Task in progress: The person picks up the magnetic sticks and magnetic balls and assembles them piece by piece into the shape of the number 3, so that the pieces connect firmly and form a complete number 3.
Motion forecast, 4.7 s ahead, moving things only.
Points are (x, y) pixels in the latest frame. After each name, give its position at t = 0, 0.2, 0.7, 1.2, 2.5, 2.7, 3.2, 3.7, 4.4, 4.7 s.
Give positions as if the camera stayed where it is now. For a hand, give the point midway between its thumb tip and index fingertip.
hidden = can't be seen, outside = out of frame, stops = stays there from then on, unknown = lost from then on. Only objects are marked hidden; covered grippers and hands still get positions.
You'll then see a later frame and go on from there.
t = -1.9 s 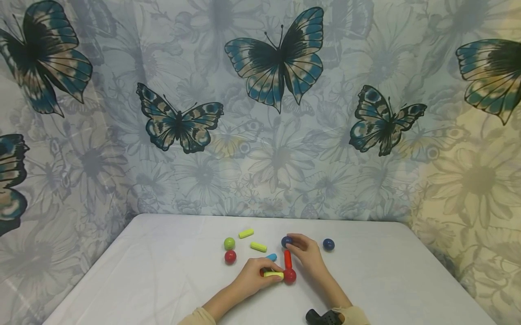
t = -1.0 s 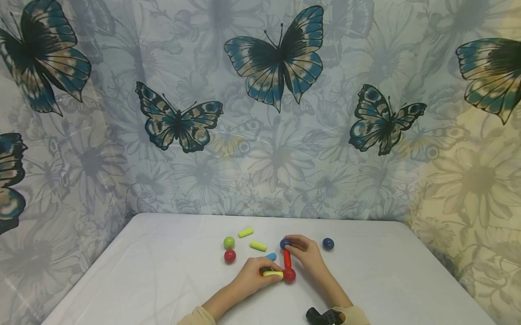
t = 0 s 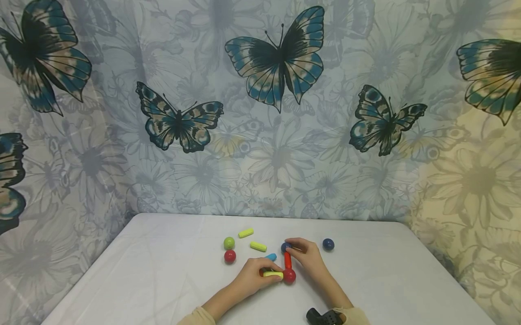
light blue magnetic stick: (270, 257) (270, 257) (270, 257) (270, 257) (270, 258) (270, 258) (267, 257) (272, 245) (297, 237) (298, 239)
right hand: (293, 246) (294, 243) (284, 242) (277, 248) (276, 258) (276, 258) (277, 256) (284, 245) (309, 238) (310, 240)

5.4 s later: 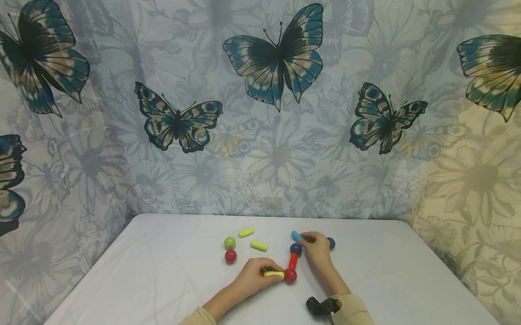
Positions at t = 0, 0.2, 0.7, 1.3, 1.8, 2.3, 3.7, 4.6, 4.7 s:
light blue magnetic stick: (298, 237) (297, 235) (294, 234) (294, 234) (296, 235) (293, 237) (285, 237) stops
right hand: (308, 239) (308, 239) (305, 237) (305, 236) (306, 235) (305, 237) (295, 234) (299, 232) (299, 231)

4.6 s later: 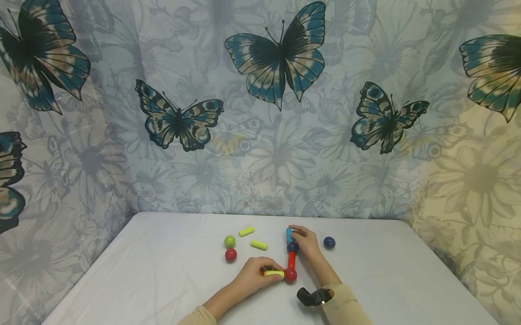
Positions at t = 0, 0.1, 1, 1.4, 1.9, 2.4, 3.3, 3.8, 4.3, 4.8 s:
right hand: (299, 231) (299, 231) (297, 233) (299, 231) (311, 225) (323, 223) (335, 238) (336, 240) (335, 239) (332, 238)

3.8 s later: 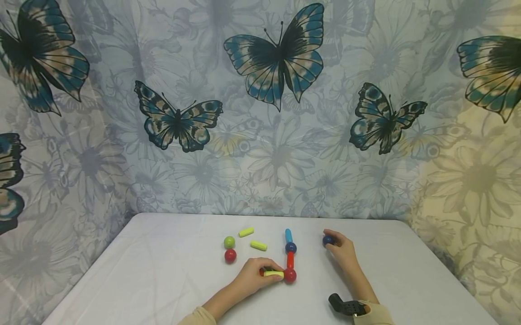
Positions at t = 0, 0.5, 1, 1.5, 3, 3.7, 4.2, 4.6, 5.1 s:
dark blue magnetic ball: (328, 240) (326, 240) (324, 238) (317, 236) (293, 224) (288, 224) stops
right hand: (335, 240) (334, 240) (331, 238) (326, 236) (301, 224) (296, 224) (299, 224) (300, 227) (299, 232)

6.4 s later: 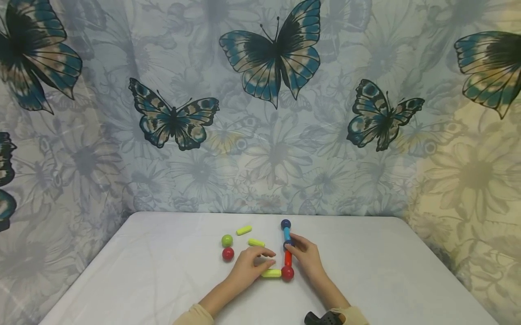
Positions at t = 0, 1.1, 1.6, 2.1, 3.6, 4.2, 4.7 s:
yellow-green magnetic stick: (243, 230) (243, 230) (244, 230) (245, 230) (268, 224) (274, 224) (273, 225)
left hand: (282, 260) (251, 226) (250, 231) (250, 232) (273, 225) stops

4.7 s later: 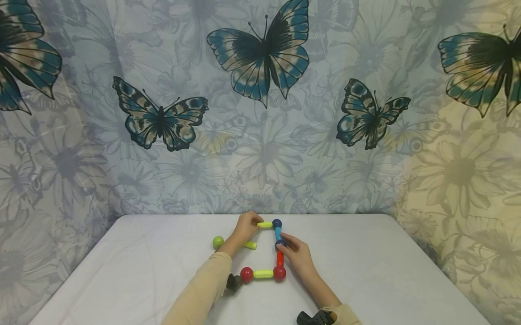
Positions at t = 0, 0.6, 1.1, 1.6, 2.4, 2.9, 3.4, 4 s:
left hand: (268, 226) (268, 227) (267, 226) (266, 226) (257, 224) (244, 228) (235, 234) (230, 239)

